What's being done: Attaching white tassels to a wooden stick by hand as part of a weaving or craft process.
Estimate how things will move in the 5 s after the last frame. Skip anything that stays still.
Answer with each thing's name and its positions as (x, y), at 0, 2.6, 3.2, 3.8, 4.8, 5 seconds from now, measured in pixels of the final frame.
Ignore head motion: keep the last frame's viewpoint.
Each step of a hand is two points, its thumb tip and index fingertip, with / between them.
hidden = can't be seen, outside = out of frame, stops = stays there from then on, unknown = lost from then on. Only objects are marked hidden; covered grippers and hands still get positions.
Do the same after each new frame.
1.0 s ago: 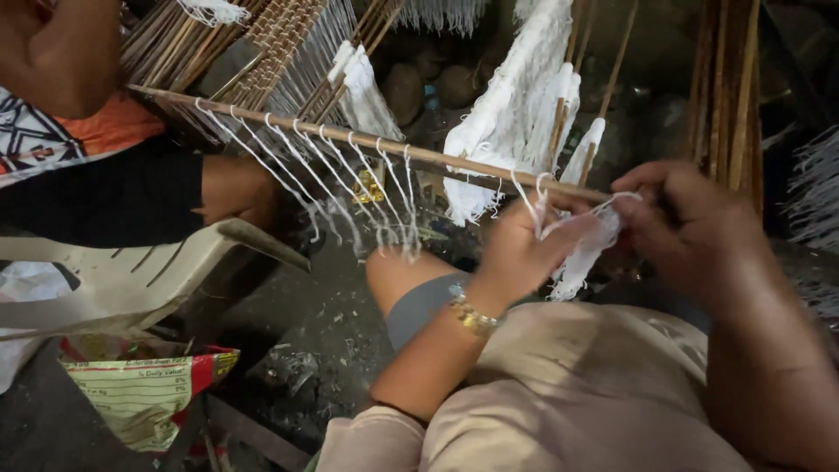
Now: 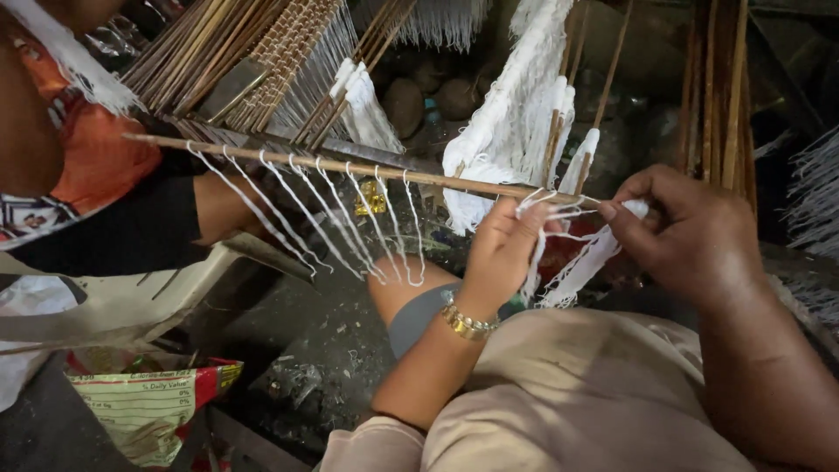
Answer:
wooden stick with white strings tied on: (367, 170) (582, 52) (381, 152) (380, 148) stops
small bundle of white threads: (593, 252) (728, 207) (608, 231) (592, 249) (613, 239) (608, 246)
left hand: (540, 211)/(555, 216) (601, 304)/(620, 297) (598, 218)/(608, 200) (589, 211)/(597, 223) (611, 227)/(614, 213) (565, 202)/(582, 208)
right hand: (607, 208)/(617, 203) (813, 108)/(795, 97) (654, 195)/(641, 183) (641, 200)/(638, 187) (617, 212)/(632, 195) (628, 200)/(640, 195)

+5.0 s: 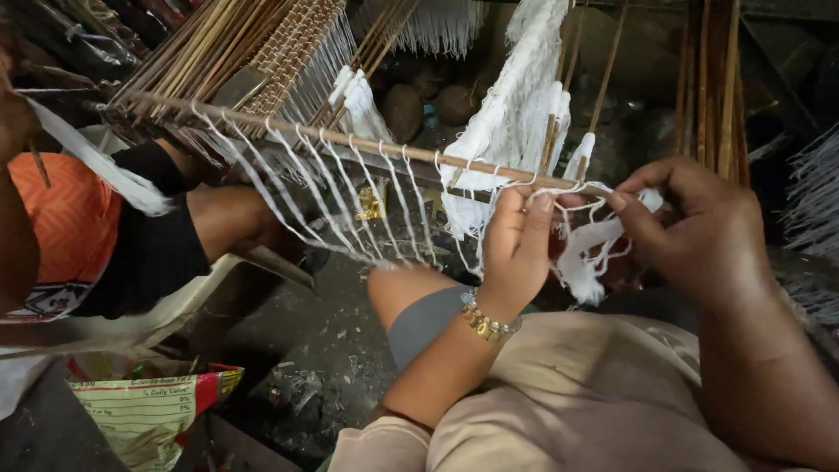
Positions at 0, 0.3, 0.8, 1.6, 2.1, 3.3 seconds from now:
wooden stick with white strings tied on: (371, 146) (364, 144) (374, 141) (305, 204) (364, 175) (339, 133)
small bundle of white threads: (596, 245) (591, 249) (589, 244) (655, 205) (678, 196) (678, 196)
left hand: (550, 201)/(568, 207) (546, 200)/(556, 201) (546, 202)/(560, 202) (353, 200)/(368, 191) (509, 212)/(522, 209) (534, 209)/(554, 230)
right hand: (613, 199)/(625, 194) (618, 197)/(628, 194) (627, 195)/(621, 173) (767, 185)/(768, 176) (591, 228)/(561, 222) (632, 202)/(601, 183)

